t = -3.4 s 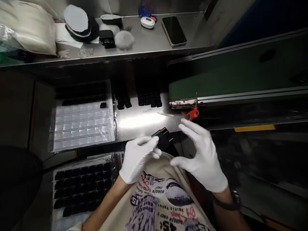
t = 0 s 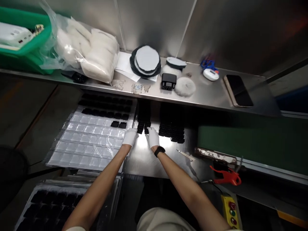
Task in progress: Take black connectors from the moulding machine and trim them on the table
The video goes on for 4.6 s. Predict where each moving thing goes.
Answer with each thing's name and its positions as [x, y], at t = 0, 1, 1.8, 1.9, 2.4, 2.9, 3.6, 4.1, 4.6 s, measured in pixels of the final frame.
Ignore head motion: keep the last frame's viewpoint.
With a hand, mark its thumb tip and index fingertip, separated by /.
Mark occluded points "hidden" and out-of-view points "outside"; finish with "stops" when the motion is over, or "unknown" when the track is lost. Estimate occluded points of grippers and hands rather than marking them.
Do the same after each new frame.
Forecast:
black plastic connector: hidden [175, 170] outside hidden hidden hidden hidden hidden hidden
black plastic connector: [147, 130] [181, 175] outside outside outside outside outside outside hidden
right hand: [146, 134]/[146, 130] [180, 179]/[181, 174] outside outside outside outside outside outside unknown

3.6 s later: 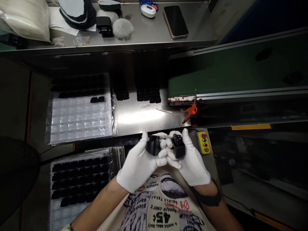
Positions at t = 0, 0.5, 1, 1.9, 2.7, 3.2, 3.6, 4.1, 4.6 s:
black plastic connector: [154, 145] [152, 144] [152, 146] [150, 141] [157, 142] [158, 140] [154, 138] [152, 139] [156, 144]
black plastic connector: [178, 146] [183, 147] [183, 147] [178, 142] [172, 143] [175, 142] [178, 137] [184, 141] [183, 146]
left hand: [152, 127]/[170, 137] [154, 130]/[165, 137] [156, 136]/[164, 139] [143, 128]/[156, 129] [161, 139]/[165, 133] [150, 138]/[152, 126] [162, 136]/[165, 133] [149, 125]/[160, 124] [153, 127]/[167, 129]
right hand: [184, 127]/[172, 139] [196, 133]/[177, 144] [183, 141]/[177, 139] [183, 125]/[168, 138] [185, 130]/[163, 137] [186, 129]/[164, 133] [178, 131]/[167, 132] [187, 123]/[177, 132] [188, 129]/[175, 138]

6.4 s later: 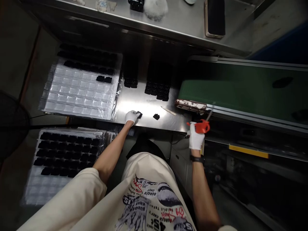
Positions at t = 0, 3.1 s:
black plastic connector: [139, 115] [140, 150]
red air blow gun: [202, 127] [157, 159]
left hand: [141, 115]/[137, 116] [139, 146]/[139, 149]
right hand: [185, 129]/[183, 129] [161, 166]/[162, 164]

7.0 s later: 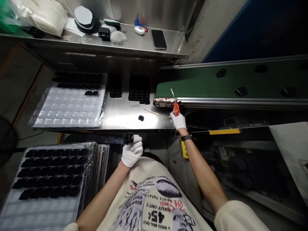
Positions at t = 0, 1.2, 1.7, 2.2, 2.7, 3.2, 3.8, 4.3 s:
black plastic connector: [128, 139] [140, 141] [161, 154] [164, 165] [162, 164] [160, 157] [145, 127] [116, 97]
left hand: [135, 139]/[132, 141] [145, 138]/[138, 149] [166, 151]/[164, 157] [140, 141]/[154, 154] [141, 138]/[152, 153] [139, 132]/[151, 146] [131, 110]/[140, 119] [127, 98]/[126, 102]
right hand: [170, 115]/[169, 117] [173, 139]/[174, 139] [163, 155]/[158, 142] [153, 178]/[157, 152] [149, 183]/[153, 151] [148, 177]/[151, 145] [136, 137]/[141, 122] [122, 98]/[127, 83]

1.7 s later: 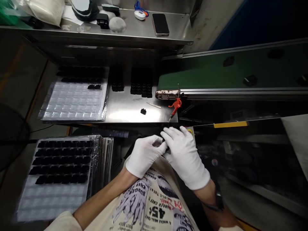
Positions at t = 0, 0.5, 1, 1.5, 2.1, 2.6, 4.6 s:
black plastic connector: [162, 144] [168, 155] [167, 159] [166, 157] [159, 139] [133, 112] [84, 87]
left hand: [167, 141]/[165, 147] [140, 128]/[154, 141] [140, 126]/[151, 141] [138, 120]/[150, 134] [131, 99]/[140, 108] [127, 87]/[126, 92] [106, 90]/[107, 97]
right hand: [164, 145]/[160, 133] [152, 164]/[157, 140] [149, 169]/[153, 139] [147, 163]/[151, 133] [136, 125]/[142, 111] [122, 87]/[127, 71] [136, 105]/[138, 105]

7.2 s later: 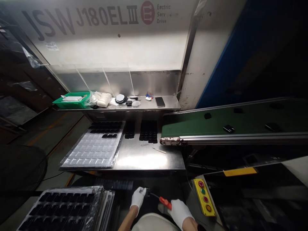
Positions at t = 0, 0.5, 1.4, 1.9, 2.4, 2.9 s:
black plastic connector: [147, 192] [143, 197] [143, 200] [137, 209] [139, 208] [138, 205]
red air blow gun: hidden hidden [161, 208] [156, 216] [159, 213] [160, 211]
left hand: [147, 188]/[143, 195] [144, 190]/[139, 197] [142, 195]/[140, 200] [138, 198]/[139, 200] stops

